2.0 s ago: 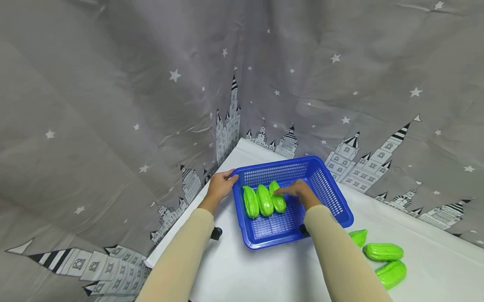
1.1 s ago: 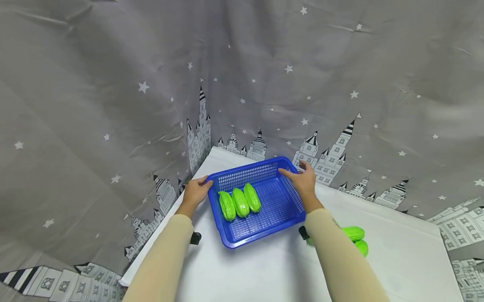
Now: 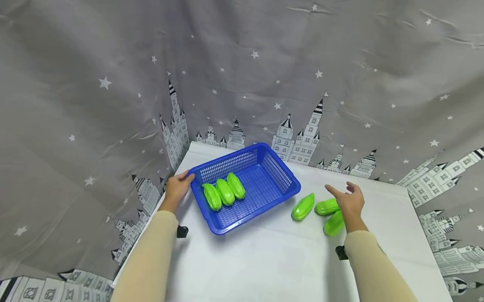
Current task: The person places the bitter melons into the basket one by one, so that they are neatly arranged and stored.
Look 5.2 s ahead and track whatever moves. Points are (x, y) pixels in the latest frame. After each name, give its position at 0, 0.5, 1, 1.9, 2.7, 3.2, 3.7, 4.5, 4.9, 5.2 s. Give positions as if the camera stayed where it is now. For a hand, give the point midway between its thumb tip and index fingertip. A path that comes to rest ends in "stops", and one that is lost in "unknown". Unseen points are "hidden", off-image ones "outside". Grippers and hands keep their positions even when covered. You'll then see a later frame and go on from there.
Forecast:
green bitter melon: (335, 223) (335, 223) (335, 223) (335, 221) (348, 215) (367, 192) (353, 177) (301, 158) (282, 156) (267, 159)
right hand: (329, 184) (332, 207) (331, 222) (325, 225) (337, 218) (356, 196) (344, 180) (295, 162) (276, 162) (262, 164)

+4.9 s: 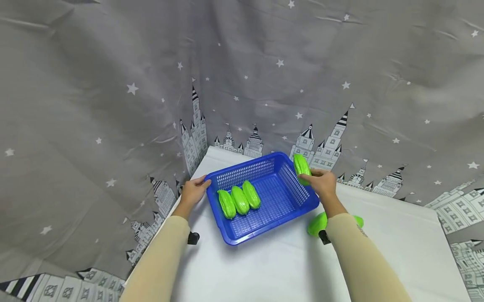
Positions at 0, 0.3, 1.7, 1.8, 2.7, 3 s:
green bitter melon: (302, 169) (286, 170) (262, 189) stops
right hand: (295, 174) (280, 175) (259, 194) (258, 195) (260, 190) (259, 176)

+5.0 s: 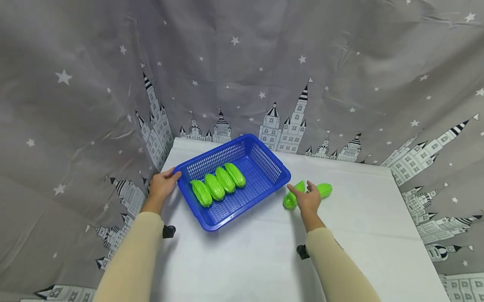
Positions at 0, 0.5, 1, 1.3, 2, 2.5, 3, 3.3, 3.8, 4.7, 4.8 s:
green bitter melon: (293, 196) (295, 193) (294, 190) (294, 191) (299, 183) (308, 162) (301, 155) (292, 153) (268, 151) (247, 162) (246, 163)
right hand: (290, 184) (282, 194) (282, 195) (282, 196) (288, 187) (298, 167) (293, 159) (285, 155) (263, 154) (241, 164) (240, 165)

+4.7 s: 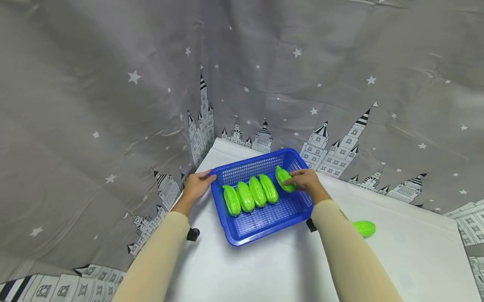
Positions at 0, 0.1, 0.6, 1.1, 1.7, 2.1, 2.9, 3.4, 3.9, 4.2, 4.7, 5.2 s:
right hand: (277, 179) (276, 180) (273, 183) (274, 188) (274, 160) (282, 160) (331, 172) (349, 196) (357, 219) (353, 224) (348, 224) (347, 225)

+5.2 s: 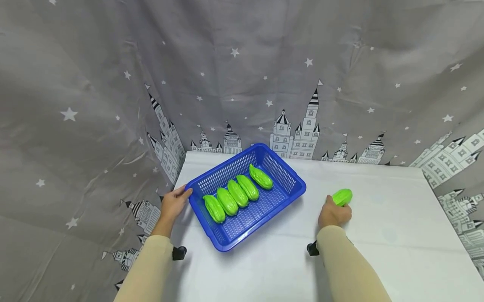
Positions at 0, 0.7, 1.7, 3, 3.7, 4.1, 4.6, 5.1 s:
green bitter melon: (341, 198) (334, 183) (308, 163) (243, 199) (238, 222) (240, 227) stops
right hand: (327, 200) (325, 188) (302, 166) (240, 198) (236, 222) (238, 226) (226, 221) (216, 207)

